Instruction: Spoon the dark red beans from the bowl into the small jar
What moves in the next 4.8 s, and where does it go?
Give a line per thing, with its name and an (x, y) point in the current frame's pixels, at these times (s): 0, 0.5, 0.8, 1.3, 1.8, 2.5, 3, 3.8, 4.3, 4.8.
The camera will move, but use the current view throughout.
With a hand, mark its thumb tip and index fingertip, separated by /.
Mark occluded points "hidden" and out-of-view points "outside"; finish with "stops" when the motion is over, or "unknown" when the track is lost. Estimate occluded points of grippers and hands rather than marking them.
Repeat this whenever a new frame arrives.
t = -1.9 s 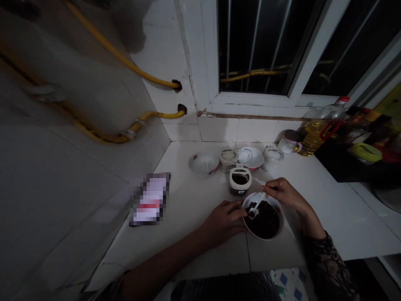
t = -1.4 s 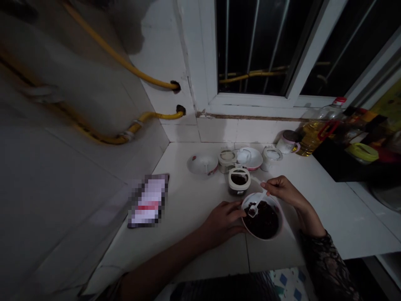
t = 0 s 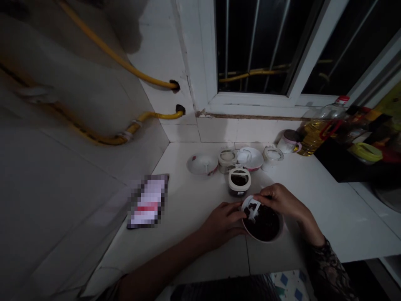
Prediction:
small white plastic spoon: (256, 207) (258, 209) (258, 209) (260, 207) (257, 196) (254, 177) (260, 205) stops
right hand: (255, 196)/(269, 205) (257, 195)/(268, 205) (256, 196)/(267, 207) (261, 190)/(272, 200) (261, 179)/(267, 192) (263, 174)/(265, 180) (260, 192)/(271, 203) (260, 190)/(271, 202) (258, 195)/(270, 206) (260, 189)/(271, 200)

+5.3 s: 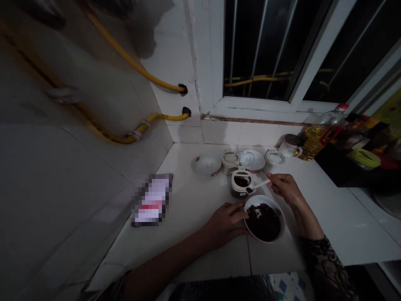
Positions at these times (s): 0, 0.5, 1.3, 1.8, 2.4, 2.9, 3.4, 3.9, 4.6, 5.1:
small white plastic spoon: (258, 186) (255, 179) (261, 204) (261, 209) (258, 212) (262, 213) (261, 200) (252, 179) (258, 209) (264, 204)
right hand: (266, 173)/(270, 187) (263, 178)/(266, 185) (263, 190)/(276, 203) (263, 193)/(274, 204) (257, 200)/(259, 207) (262, 195)/(272, 207) (265, 183)/(271, 196) (258, 180)/(258, 185) (257, 197)/(262, 209) (268, 188)/(276, 201)

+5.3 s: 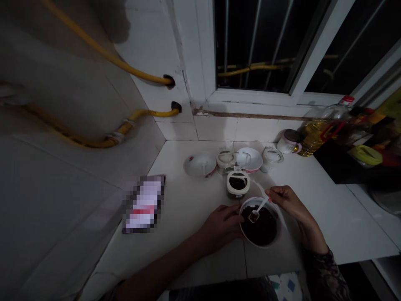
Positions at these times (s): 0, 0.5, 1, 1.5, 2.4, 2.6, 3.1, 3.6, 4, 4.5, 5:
small white plastic spoon: (260, 207) (259, 209) (261, 207) (260, 196) (256, 199) (252, 210) (259, 210) (261, 214) (262, 212) (260, 197) (251, 182)
right hand: (264, 192)/(274, 203) (263, 192)/(273, 203) (262, 193)/(274, 202) (267, 181)/(273, 194) (261, 192)/(264, 200) (252, 199)/(259, 211) (260, 199)/(271, 209) (264, 198)/(272, 210) (264, 196)/(273, 208) (268, 181)/(271, 196) (259, 183)/(261, 187)

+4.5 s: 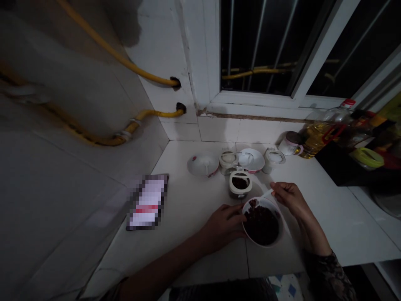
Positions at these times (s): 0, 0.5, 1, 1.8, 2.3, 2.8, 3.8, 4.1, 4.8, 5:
small white plastic spoon: (262, 196) (253, 181) (262, 218) (265, 209) (262, 187) (258, 182) (259, 213) (263, 210) (261, 190) (257, 176)
right hand: (270, 181)/(273, 196) (262, 182)/(263, 187) (262, 205)/(268, 216) (269, 194)/(278, 206) (273, 175)/(275, 190) (273, 178)/(271, 186) (262, 199)/(271, 212) (266, 195)/(276, 207) (271, 179)/(274, 193) (270, 169)/(268, 180)

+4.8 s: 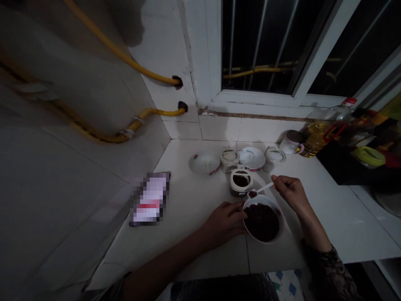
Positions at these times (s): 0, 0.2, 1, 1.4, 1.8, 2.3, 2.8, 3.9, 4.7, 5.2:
small white plastic spoon: (262, 188) (257, 174) (260, 200) (260, 208) (260, 211) (263, 209) (263, 207) (263, 188) (262, 210) (263, 207)
right hand: (272, 176)/(274, 190) (271, 166)/(269, 178) (265, 195)/(268, 202) (264, 197)/(268, 208) (264, 197)/(271, 209) (268, 192)/(277, 205) (269, 191)/(277, 204) (276, 180)/(278, 191) (267, 194)/(276, 207) (268, 192)/(277, 206)

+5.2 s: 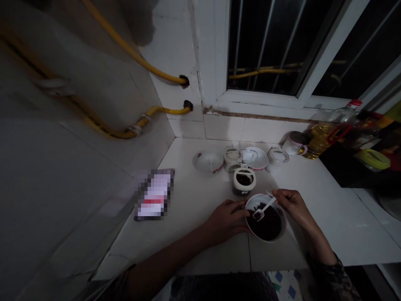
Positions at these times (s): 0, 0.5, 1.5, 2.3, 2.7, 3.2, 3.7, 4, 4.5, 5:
small white plastic spoon: (266, 207) (265, 204) (252, 177) (266, 216) (265, 211) (262, 203) (262, 203) (259, 210) (264, 207) (261, 177)
right hand: (271, 191)/(280, 205) (273, 188)/(279, 203) (259, 176)/(263, 183) (263, 202)/(270, 215) (264, 196)/(277, 205) (264, 187)/(274, 198) (264, 189)/(275, 199) (261, 198)/(271, 209) (266, 189)/(275, 201) (272, 169)/(273, 182)

